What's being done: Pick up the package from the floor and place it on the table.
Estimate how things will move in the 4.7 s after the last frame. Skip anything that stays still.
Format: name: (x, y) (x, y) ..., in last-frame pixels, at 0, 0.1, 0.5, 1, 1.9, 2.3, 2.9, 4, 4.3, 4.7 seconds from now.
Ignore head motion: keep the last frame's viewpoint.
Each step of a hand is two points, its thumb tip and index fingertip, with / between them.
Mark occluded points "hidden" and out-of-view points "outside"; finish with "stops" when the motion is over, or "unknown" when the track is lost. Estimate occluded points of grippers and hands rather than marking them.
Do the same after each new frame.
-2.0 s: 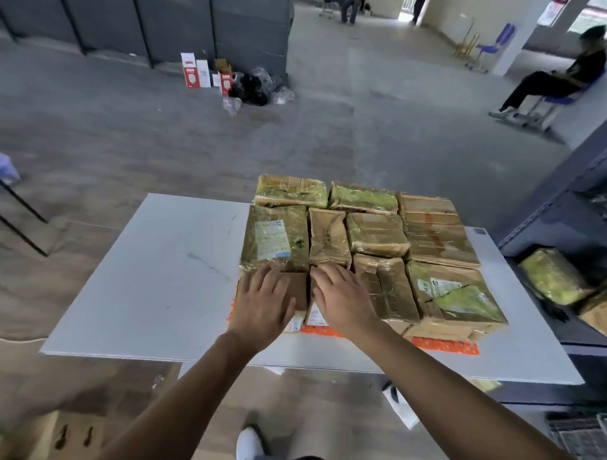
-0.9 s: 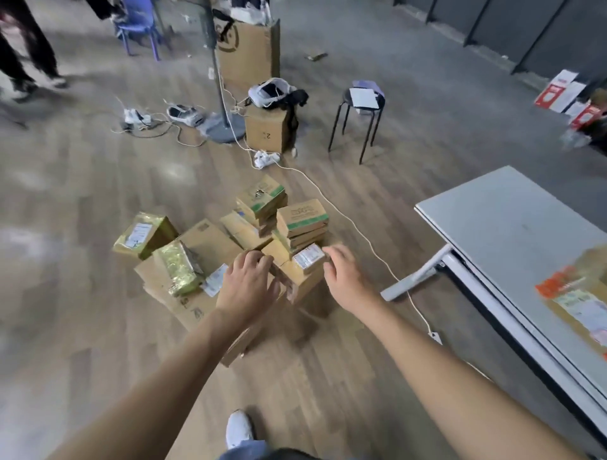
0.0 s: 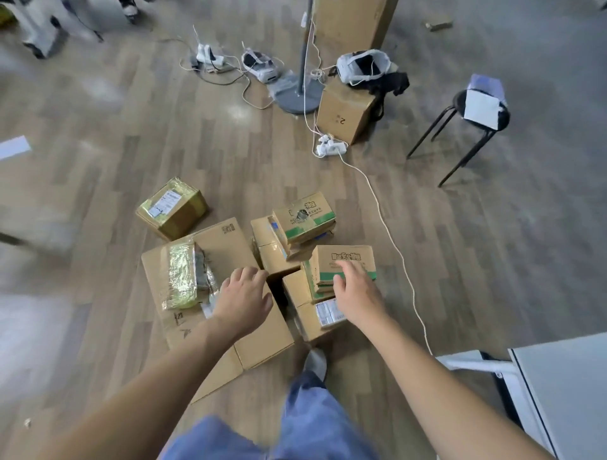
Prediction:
green-striped cardboard box: (343, 263) (343, 263) (343, 263) (345, 264) (547, 318) outside outside outside outside outside
left hand: (272, 290)/(268, 271) (289, 278)/(284, 263) (324, 258)/(315, 252) (325, 272)/(320, 267) (544, 305)/(512, 282) outside outside outside outside outside
right hand: (338, 271)/(338, 258) (348, 261)/(346, 250) (363, 261)/(366, 251) (364, 271)/(370, 274) outside outside outside outside outside outside

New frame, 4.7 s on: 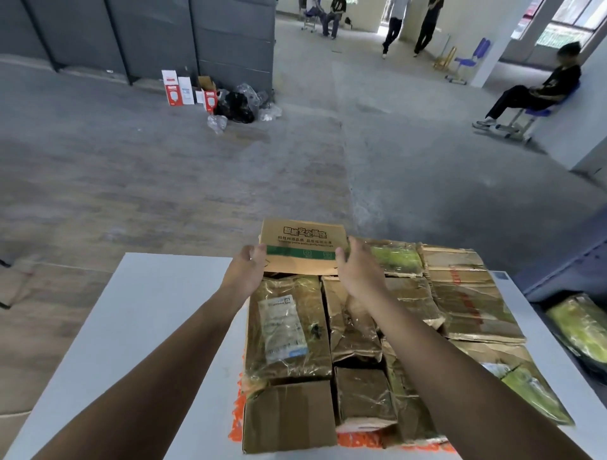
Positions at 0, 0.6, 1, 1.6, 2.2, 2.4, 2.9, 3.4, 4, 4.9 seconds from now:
green-striped box with dark torn spot: outside outside outside outside outside outside outside outside outside (309, 341)
left hand: (260, 243)/(260, 248) (119, 392)/(114, 382) outside unknown
right hand: (338, 247)/(349, 237) (188, 343)/(194, 316) outside outside outside outside outside outside outside (371, 358)/(373, 340)

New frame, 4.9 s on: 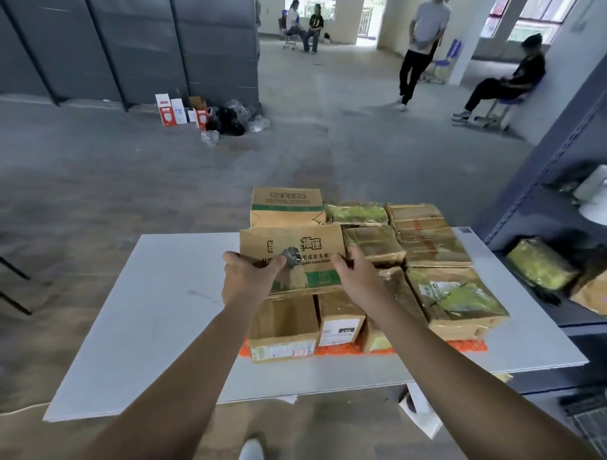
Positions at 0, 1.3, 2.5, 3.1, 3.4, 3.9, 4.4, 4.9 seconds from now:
green-striped box with dark torn spot: (292, 257) (288, 236) stops
left hand: (283, 255)/(245, 259) (260, 230)/(255, 232) (228, 309)/(207, 305) outside outside outside outside outside
right hand: (333, 252)/(338, 248) (318, 229)/(322, 232) (297, 272)/(297, 264) outside/(65, 446) outside outside outside outside

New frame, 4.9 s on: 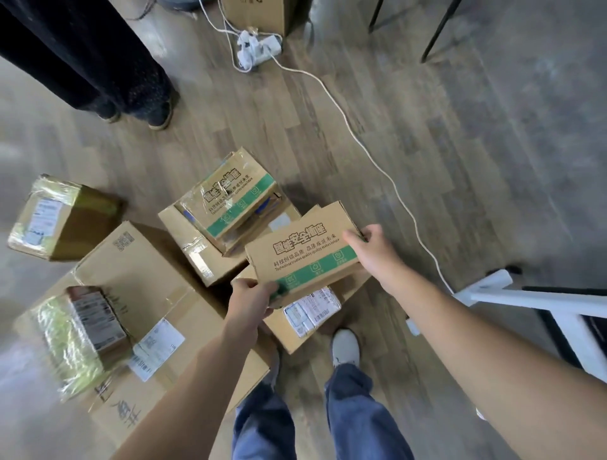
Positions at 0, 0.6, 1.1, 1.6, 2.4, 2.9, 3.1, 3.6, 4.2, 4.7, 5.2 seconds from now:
green-striped cardboard box: (303, 250) (457, 277) hidden hidden hidden hidden hidden hidden hidden hidden hidden
left hand: (279, 284)/(265, 283) (383, 364)/(348, 300) unknown
right hand: (345, 230)/(358, 233) outside unknown

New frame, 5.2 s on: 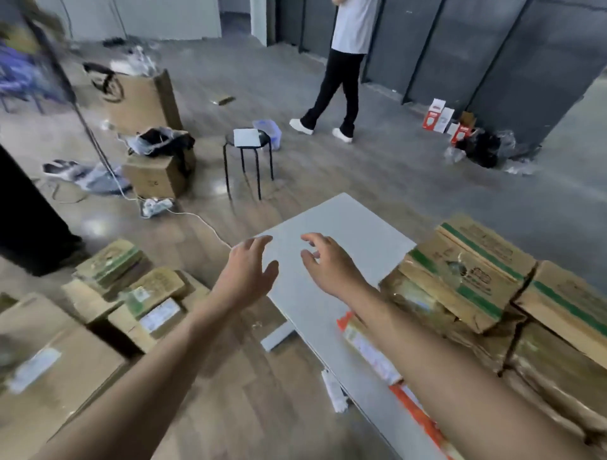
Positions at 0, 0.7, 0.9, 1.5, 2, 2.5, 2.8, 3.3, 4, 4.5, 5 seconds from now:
green-striped box with clear tape: (108, 263) (108, 263) (108, 263) (108, 263) (109, 266) (98, 240) (113, 212) (211, 210) (505, 397) (602, 367) (572, 349)
left hand: (273, 262)/(267, 236) (71, 279)/(66, 261) (67, 263)/(62, 251) (90, 269)/(87, 264) (102, 284)/(103, 286) (76, 266)/(83, 265) (79, 236)/(85, 238) (169, 239)/(178, 240) (401, 372)/(414, 368) (519, 336)/(532, 328) (517, 324)/(521, 301)
right hand: (304, 249)/(301, 236) (117, 257)/(116, 248) (111, 241)/(112, 237) (115, 243)/(117, 239) (125, 258)/(138, 255) (120, 234)/(134, 234) (140, 210)/(160, 206) (249, 223)/(270, 217) (571, 449)/(597, 454) outside outside

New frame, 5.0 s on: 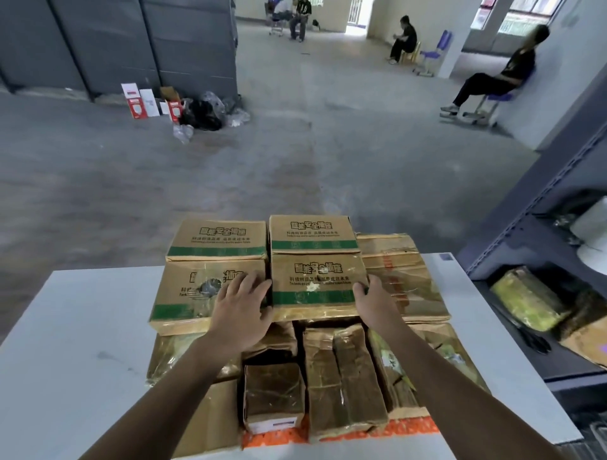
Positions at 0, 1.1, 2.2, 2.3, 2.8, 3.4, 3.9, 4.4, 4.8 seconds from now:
green-striped box with clear tape: (319, 283) (314, 282) (339, 336) (339, 336) hidden hidden hidden hidden hidden
left hand: (278, 302)/(271, 275) (281, 315)/(282, 283) outside outside unknown
right hand: (358, 283)/(364, 280) (358, 275)/(368, 263) outside outside unknown

